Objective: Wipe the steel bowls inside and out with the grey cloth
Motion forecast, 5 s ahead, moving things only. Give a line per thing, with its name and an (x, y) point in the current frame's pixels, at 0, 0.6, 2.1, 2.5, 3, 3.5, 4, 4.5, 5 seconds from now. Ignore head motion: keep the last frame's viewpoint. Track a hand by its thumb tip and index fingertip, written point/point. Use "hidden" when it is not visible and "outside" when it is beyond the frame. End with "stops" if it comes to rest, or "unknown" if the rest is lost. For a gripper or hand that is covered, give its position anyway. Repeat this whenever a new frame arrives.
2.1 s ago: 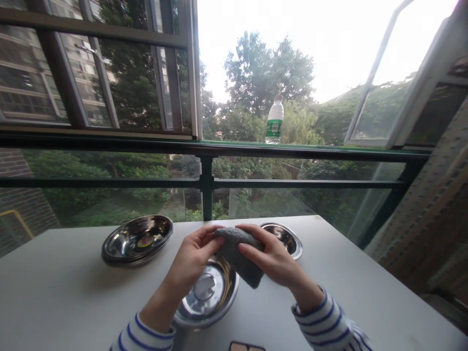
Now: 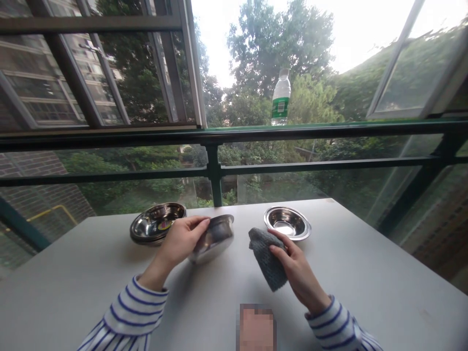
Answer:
steel bowl: (213, 238) (220, 219) (220, 216) (219, 216) (219, 217) (218, 217) (221, 219) stops
grey cloth: (268, 257) (236, 208) (226, 220) (223, 221) (221, 222) (221, 224) (225, 220) (223, 222) (226, 220)
left hand: (212, 222)/(214, 221) (216, 206)/(215, 202) (218, 210)/(218, 204) (216, 210)/(215, 206) (213, 210)/(214, 205) (213, 209)/(212, 205) (219, 210)/(219, 207) (218, 210)/(217, 207) (222, 211)/(223, 207)
right hand: (270, 244)/(267, 230) (238, 225)/(231, 204) (234, 241)/(221, 226) (231, 247)/(218, 234) (228, 250)/(215, 237) (225, 250)/(213, 239) (228, 246)/(216, 234) (228, 249)/(217, 238) (232, 245)/(219, 232)

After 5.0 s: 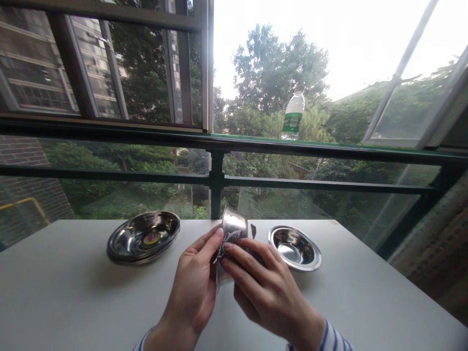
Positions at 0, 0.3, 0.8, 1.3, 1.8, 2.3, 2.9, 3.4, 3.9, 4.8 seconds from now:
steel bowl: (231, 245) (237, 255) (239, 257) (241, 259) (241, 262) (245, 263) (248, 264) (237, 260) (233, 256) (232, 250)
grey cloth: (232, 243) (246, 232) (250, 232) (251, 233) (252, 235) (257, 240) (263, 235) (247, 234) (240, 241) (240, 239)
left hand: (228, 232)/(229, 226) (240, 239)/(239, 227) (244, 242)/(245, 230) (247, 245)/(249, 234) (247, 244)/(250, 234) (249, 245)/(252, 236) (248, 245)/(251, 236) (235, 236)/(235, 229) (232, 236)/(232, 229) (228, 235)/(231, 232)
right hand: (238, 277)/(223, 259) (251, 266)/(237, 245) (256, 260)/(242, 243) (256, 264)/(242, 246) (259, 261)/(245, 247) (265, 254)/(250, 241) (268, 249)/(252, 235) (253, 265)/(237, 248) (245, 272)/(230, 255) (245, 265)/(232, 249)

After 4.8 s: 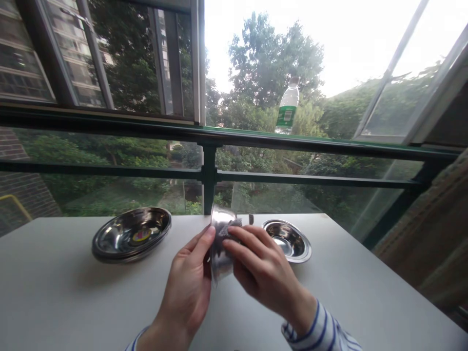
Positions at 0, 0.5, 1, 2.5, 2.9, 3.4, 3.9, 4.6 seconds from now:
steel bowl: (223, 246) (231, 252) (231, 258) (237, 263) (239, 261) (240, 262) stops
grey cloth: (231, 234) (243, 226) (239, 233) (252, 228) (256, 235) (265, 249) (265, 247) (267, 269)
left hand: (219, 230)/(222, 227) (228, 235)/(232, 232) (235, 239)/(239, 232) (239, 241)/(244, 238) (238, 240)/(245, 239) (243, 244)/(249, 241) stops
right hand: (236, 260)/(224, 245) (246, 251)/(232, 236) (249, 257)/(234, 247) (255, 246)/(241, 237) (258, 242)/(246, 235) (252, 239)/(244, 238) (253, 238)/(245, 239) (255, 233)/(247, 227)

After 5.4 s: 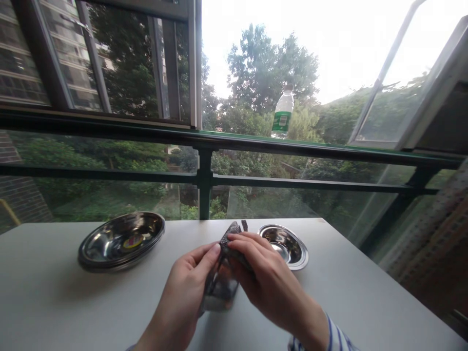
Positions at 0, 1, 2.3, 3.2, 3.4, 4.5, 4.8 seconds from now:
steel bowl: (223, 272) (221, 262) (218, 254) (224, 255) (225, 259) (232, 263) (224, 261)
grey cloth: (235, 246) (234, 239) (236, 246) (232, 235) (238, 236) (258, 263) (231, 245)
left hand: (226, 245)/(232, 244) (218, 241)/(222, 240) (212, 237)/(215, 230) (223, 242)/(227, 234) (225, 245)/(229, 235) (230, 249)/(235, 247) (225, 242)/(231, 242)
right hand: (237, 259)/(226, 247) (238, 256)/(226, 237) (240, 252)/(227, 234) (240, 261)/(226, 246) (245, 252)/(230, 238) (253, 242)/(241, 228) (243, 261)/(226, 248)

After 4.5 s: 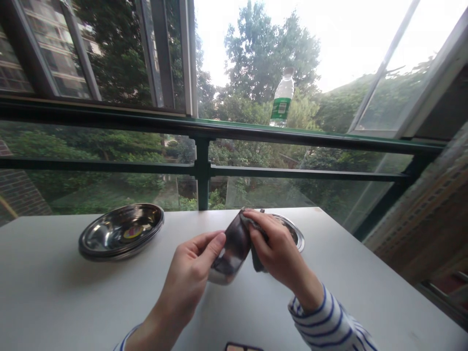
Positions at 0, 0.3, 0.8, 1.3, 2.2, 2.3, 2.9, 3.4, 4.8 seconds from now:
steel bowl: (230, 250) (223, 248) (223, 246) (217, 246) (224, 243) (230, 244) (231, 249) (227, 251) (224, 257)
grey cloth: (256, 249) (229, 233) (239, 231) (221, 234) (230, 229) (250, 237) (259, 247) (244, 230) (235, 232)
left hand: (228, 236)/(233, 234) (223, 230)/(229, 230) (222, 229)/(227, 232) (217, 227)/(221, 226) (223, 231)/(230, 227) (227, 233)/(234, 232) (227, 235)/(234, 239) (224, 232)/(230, 232) (226, 232)/(231, 232)
right hand: (251, 229)/(239, 216) (241, 247)/(225, 236) (245, 242)/(229, 229) (235, 261)/(216, 248) (240, 247)/(226, 234) (248, 236)/(235, 222) (253, 229)/(242, 218) (246, 241)/(231, 230) (240, 247)/(225, 236)

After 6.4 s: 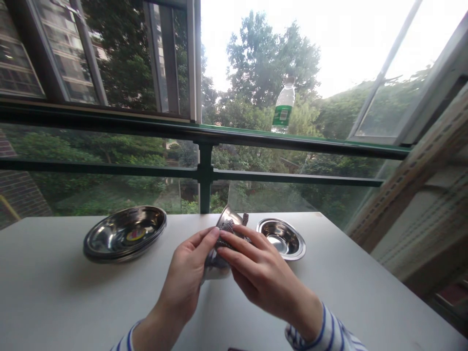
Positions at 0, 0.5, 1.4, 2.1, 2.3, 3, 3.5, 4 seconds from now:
steel bowl: (222, 246) (224, 247) (230, 251) (229, 252) (236, 252) (232, 255) (235, 249) (234, 249)
grey cloth: (228, 239) (231, 233) (236, 232) (238, 231) (263, 245) (243, 228) (264, 247) (249, 223)
left hand: (222, 229)/(227, 225) (222, 233)/(227, 234) (227, 239)/(234, 238) (228, 238)/(234, 238) (231, 240)/(237, 243) (230, 235)/(238, 240) (227, 234)/(234, 231) (232, 239)/(241, 239)
right hand: (233, 266)/(217, 250) (241, 256)/(225, 239) (245, 255)/(229, 238) (245, 251)/(230, 233) (259, 226)/(248, 216) (251, 246)/(236, 229) (262, 229)/(250, 216) (251, 241)/(240, 226)

